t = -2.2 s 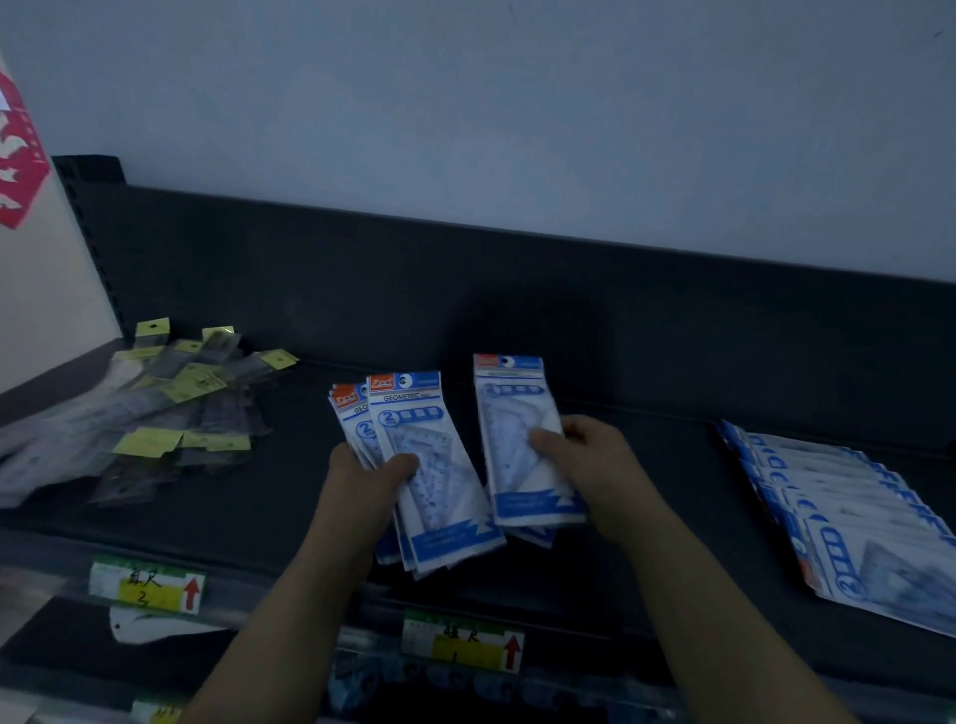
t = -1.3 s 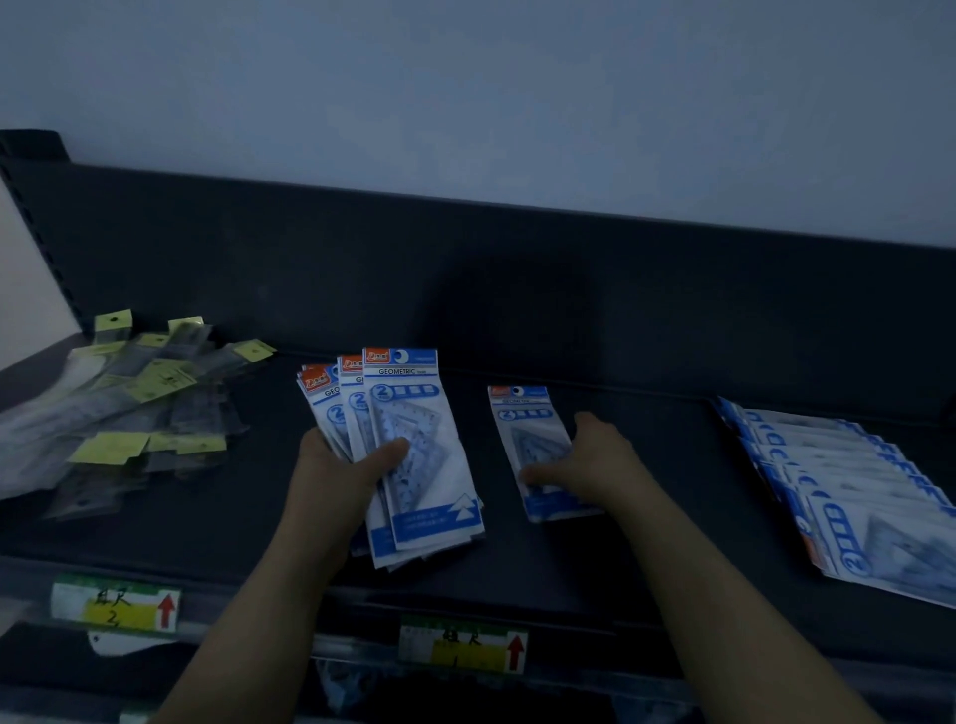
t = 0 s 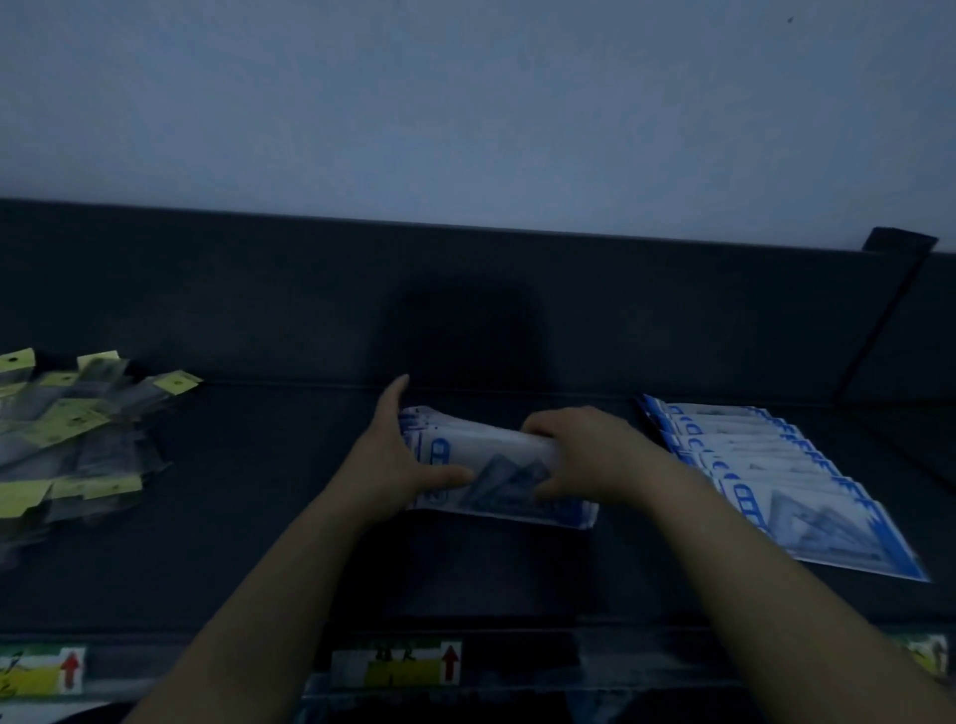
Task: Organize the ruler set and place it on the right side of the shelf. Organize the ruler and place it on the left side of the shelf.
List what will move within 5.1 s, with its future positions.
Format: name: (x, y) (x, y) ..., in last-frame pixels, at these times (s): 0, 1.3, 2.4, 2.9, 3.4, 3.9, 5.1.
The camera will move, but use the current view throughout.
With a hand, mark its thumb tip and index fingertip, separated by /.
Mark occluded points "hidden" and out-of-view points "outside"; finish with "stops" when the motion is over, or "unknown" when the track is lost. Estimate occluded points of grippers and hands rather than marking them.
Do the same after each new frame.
stack of blue ruler set packs: (497, 472) (814, 511) (832, 574) (832, 574) (832, 574) (842, 573) (819, 572)
row of blue ruler set packs: (777, 485) (777, 485) (753, 465) (736, 466) (738, 463) (746, 466) (717, 447)
left hand: (474, 477)/(413, 373) (768, 510)/(714, 459) (708, 446)/(674, 419) (690, 406)/(662, 385) (694, 435)/(675, 429) (763, 491)/(707, 449) (430, 464)/(428, 470)
right hand: (533, 492)/(525, 451) (853, 527)/(818, 473) (840, 466)/(823, 455) (794, 412)/(794, 406) (818, 423)/(812, 419) (813, 470)/(795, 454) (488, 466)/(487, 416)

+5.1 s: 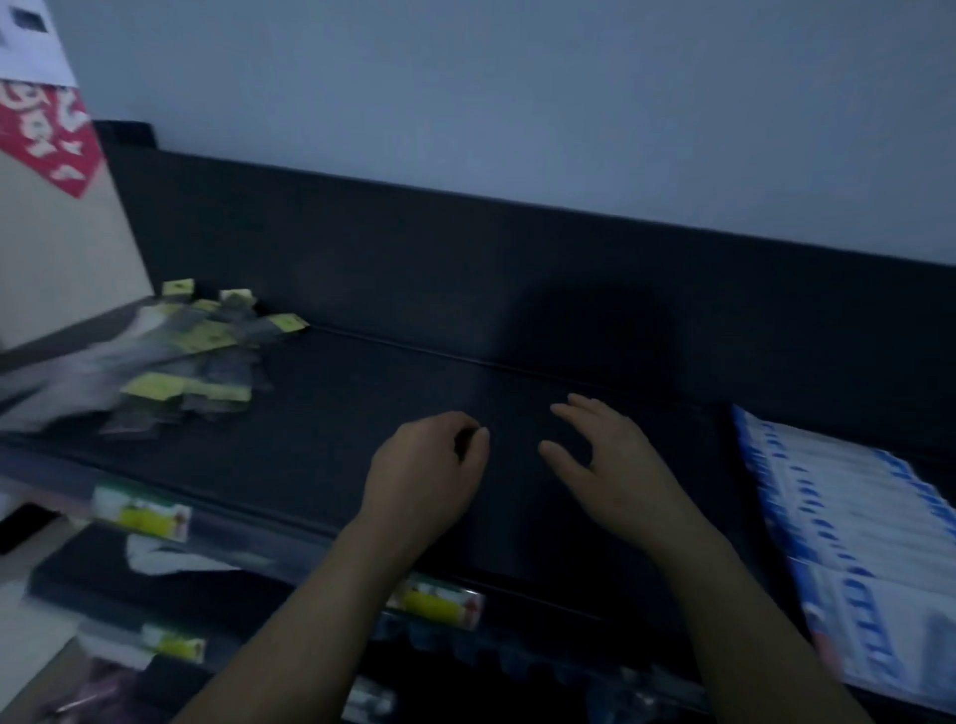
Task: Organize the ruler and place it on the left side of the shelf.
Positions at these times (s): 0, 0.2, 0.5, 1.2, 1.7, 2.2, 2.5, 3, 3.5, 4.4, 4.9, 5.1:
bundle of yellow-tagged rulers: hidden hidden hidden (148, 318) (163, 345) (145, 335) (127, 330) (104, 341) (107, 313) (71, 341) (76, 350) (81, 351)
clear ruler with yellow tag: hidden hidden hidden (279, 381) (289, 384) (234, 330) (138, 331) hidden hidden hidden hidden hidden
clear ruler with yellow tag: hidden hidden hidden hidden hidden hidden hidden (224, 342) (210, 311) (224, 360) hidden hidden
clear ruler with yellow tag: hidden hidden hidden hidden (37, 291) (37, 291) (37, 291) (37, 291) (37, 291) (37, 291) (75, 304) (112, 298)
left hand: (484, 426)/(483, 434) (350, 397)/(356, 403) (213, 353)/(218, 352) (151, 327)/(157, 335) (167, 350)/(188, 345) (166, 325)/(180, 331) (136, 338)/(149, 324) (107, 348)/(138, 331) (104, 261)/(148, 296) (91, 281)/(143, 330) (95, 328)/(117, 339) (99, 330)/(119, 343)
right hand: (539, 440)/(548, 395) (409, 404)/(426, 370) (306, 380)/(327, 359) (269, 346)/(289, 346) (276, 389)/(301, 382) (239, 320)/(240, 327) (209, 327)/(218, 339) (215, 335)/(231, 354) (237, 320)/(233, 331) (265, 304)/(271, 307) (190, 360)/(227, 358) (235, 346)/(247, 360)

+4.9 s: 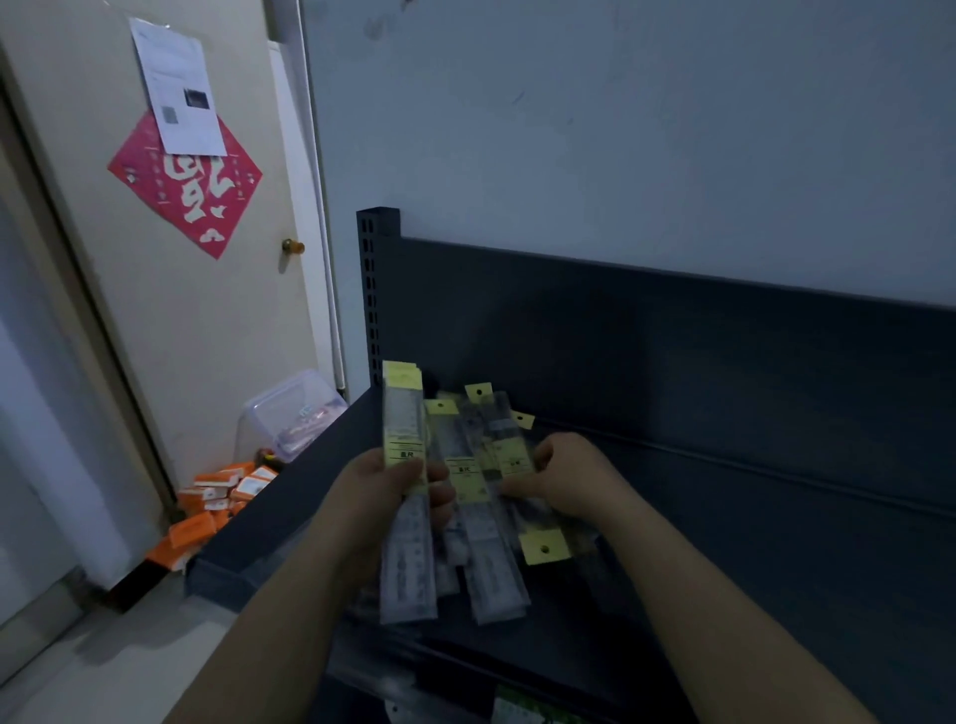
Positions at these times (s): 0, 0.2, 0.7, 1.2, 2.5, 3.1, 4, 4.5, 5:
bundle of yellow-tagged rulers: (406, 490) (410, 490) (405, 471) (402, 513) (406, 492) (407, 485) (419, 488) (451, 465) (338, 492)
clear ruler with yellow tag: (520, 478) (533, 459) (515, 465) (483, 455) hidden hidden hidden hidden hidden
clear ruler with yellow tag: (475, 511) (475, 511) (475, 511) (475, 511) (451, 489) (429, 483) (430, 487) hidden hidden
long clear ruler: hidden hidden hidden hidden hidden hidden (643, 495) (658, 515) (658, 515)
pile of packaged clear rulers: (471, 522) (471, 522) (471, 522) (471, 522) (471, 522) (471, 522) (471, 522) (471, 522) (450, 495)
left hand: (424, 463)/(444, 474) (425, 464)/(446, 479) (432, 437)/(444, 445) (392, 409)/(463, 460) (453, 479)/(456, 460) (428, 458)/(441, 447) (429, 478)/(451, 460) (464, 448)/(487, 447) (355, 465)/(384, 458)
right hand: (494, 488)/(542, 488) (529, 465)/(551, 485) (568, 474)/(560, 464) (559, 417)/(562, 397) (464, 470)/(459, 481) (522, 466)/(537, 473) (553, 463)/(569, 483) (479, 456)/(483, 479) (429, 495)/(407, 486)

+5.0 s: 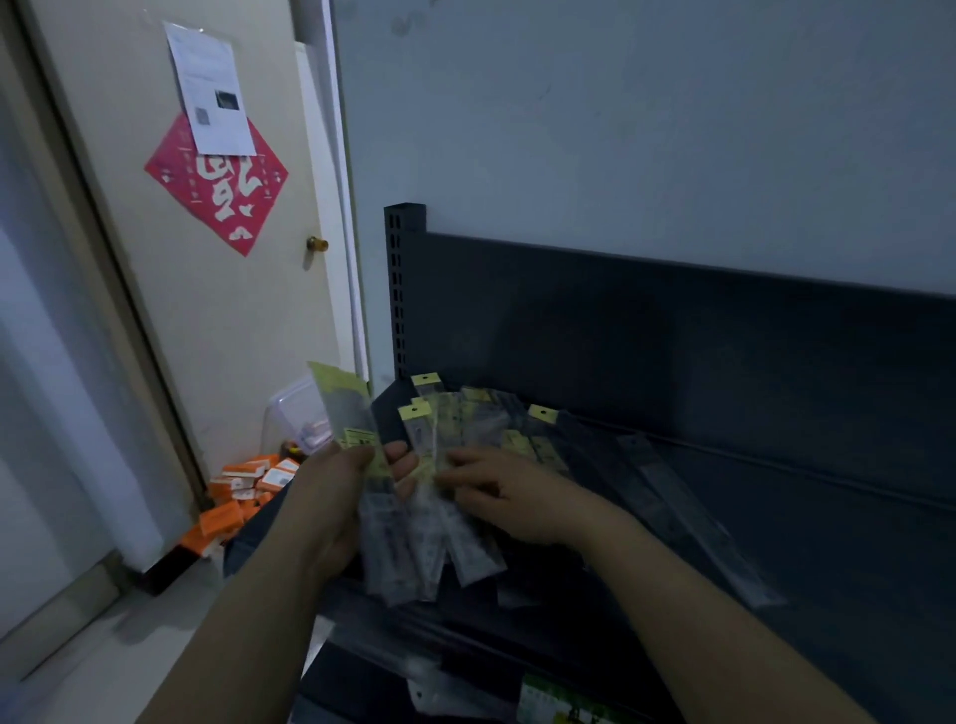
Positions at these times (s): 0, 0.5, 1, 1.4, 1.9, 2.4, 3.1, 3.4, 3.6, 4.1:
bundle of yellow-tagged rulers: (367, 481) (379, 495) (389, 489) (390, 481) (391, 474) (431, 462) (397, 509) (383, 505) (398, 516) (434, 496)
clear ruler with yellow tag: hidden (524, 467) (552, 473) (547, 436) (507, 448) (459, 457) hidden hidden hidden hidden
clear ruler with yellow tag: hidden hidden hidden hidden hidden hidden (455, 502) (455, 500) (459, 501) (500, 486)
left hand: (384, 454)/(412, 448) (390, 466)/(407, 456) (398, 459)/(417, 452) (399, 452)/(422, 445) (399, 444)/(420, 439) (447, 436)/(460, 427) (401, 481)/(414, 472) (383, 479)/(397, 462) (395, 487)/(411, 476) (435, 468)/(456, 457)
right hand: (456, 485)/(434, 476) (523, 467)/(532, 471) (543, 490)/(571, 486) (542, 441)/(568, 454) (491, 445)/(511, 441) (461, 442)/(450, 473) (448, 467)/(503, 484) (441, 475)/(510, 452) (469, 466)/(513, 456) (506, 444)/(516, 480)

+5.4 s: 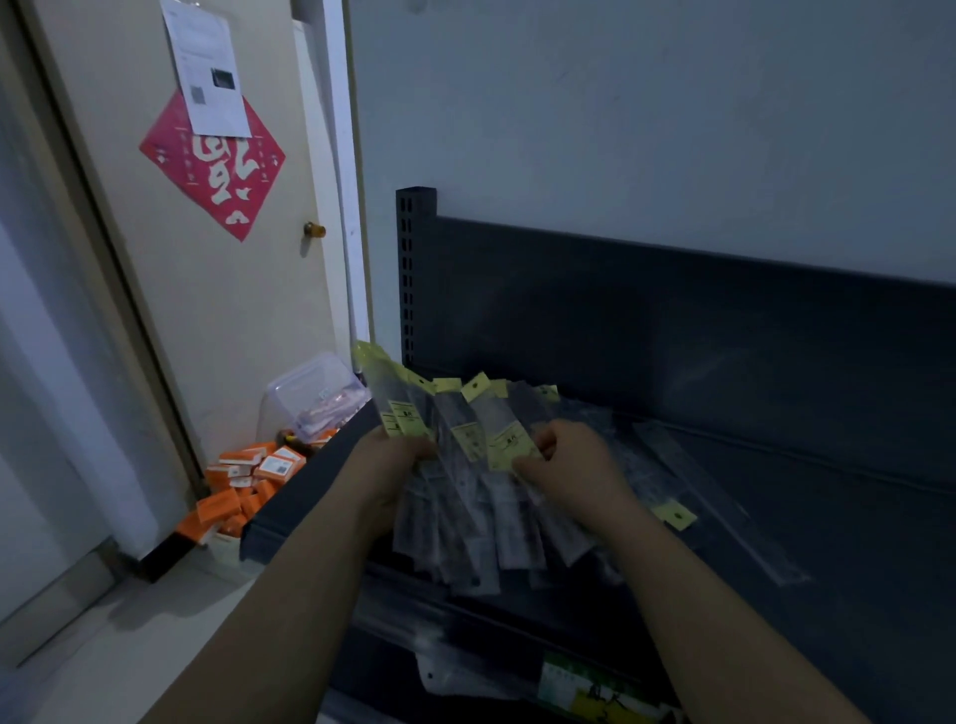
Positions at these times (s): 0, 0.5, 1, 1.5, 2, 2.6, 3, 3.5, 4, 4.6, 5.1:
bundle of yellow-tagged rulers: (418, 455) (534, 453) (535, 434) (480, 417) (432, 461) (465, 458) (458, 437) (534, 402) (522, 417) (501, 430) (499, 434)
clear ruler with yellow tag: (523, 466) (637, 445) (572, 451) hidden hidden hidden hidden hidden hidden hidden hidden
pile of packaged clear rulers: (568, 493) (653, 512) (710, 492) stops
left hand: (438, 457)/(446, 434) (558, 467)/(571, 445) (563, 413)/(570, 411) (502, 369)/(505, 380) (376, 403)/(364, 412) (436, 448)/(412, 440) (428, 425)/(418, 413) (487, 377)/(485, 372) (495, 412)/(500, 381) (468, 458)/(482, 408) (485, 438)/(500, 408)
right hand: (516, 458)/(539, 462) (634, 437)/(635, 452) (569, 442)/(572, 432) (478, 450)/(488, 464) (478, 477)/(495, 459) (533, 473)/(530, 460) (514, 463)/(524, 444) (586, 418)/(599, 410) (551, 438)/(580, 397) (534, 483)/(581, 427) (545, 486)/(580, 432)

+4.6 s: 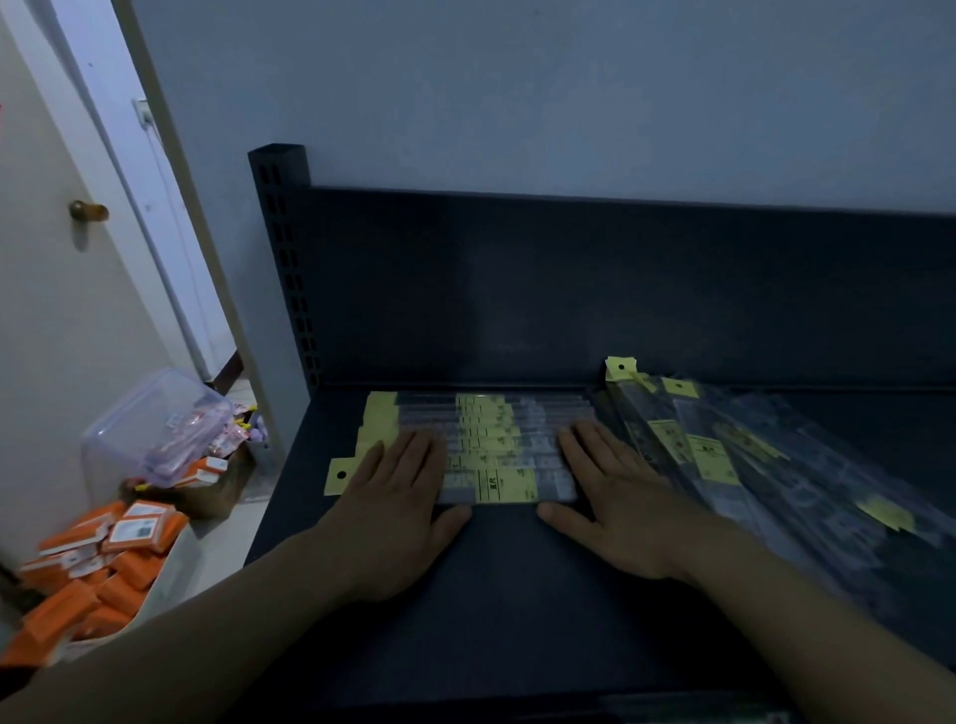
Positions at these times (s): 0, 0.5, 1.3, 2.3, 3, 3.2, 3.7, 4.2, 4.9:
pile of packaged clear rulers: (754, 475) (754, 475) (771, 494) (778, 514) (726, 516) stops
ruler in clear sleeve: hidden hidden hidden (853, 514) (872, 485) (862, 483) (768, 448) (722, 424) (648, 506)
ruler in clear sleeve: hidden hidden hidden hidden (760, 428) (757, 485) (734, 453) (644, 400) (633, 488)
left hand: (469, 510)/(445, 427) (496, 485)/(478, 428) (743, 470)/(690, 445) (769, 433)/(722, 422) (769, 434)/(766, 448) (767, 457)/(749, 444) (752, 464)/(716, 419) (698, 393)/(728, 412) (653, 442)/(668, 443)
right hand: (540, 505)/(562, 420) (564, 510)/(574, 430) (835, 457)/(839, 459) (836, 486)/(846, 517) (863, 444)/(833, 450) (844, 446)/(811, 448) (784, 451)/(759, 399) (730, 458)/(721, 419) (768, 461)/(802, 487)

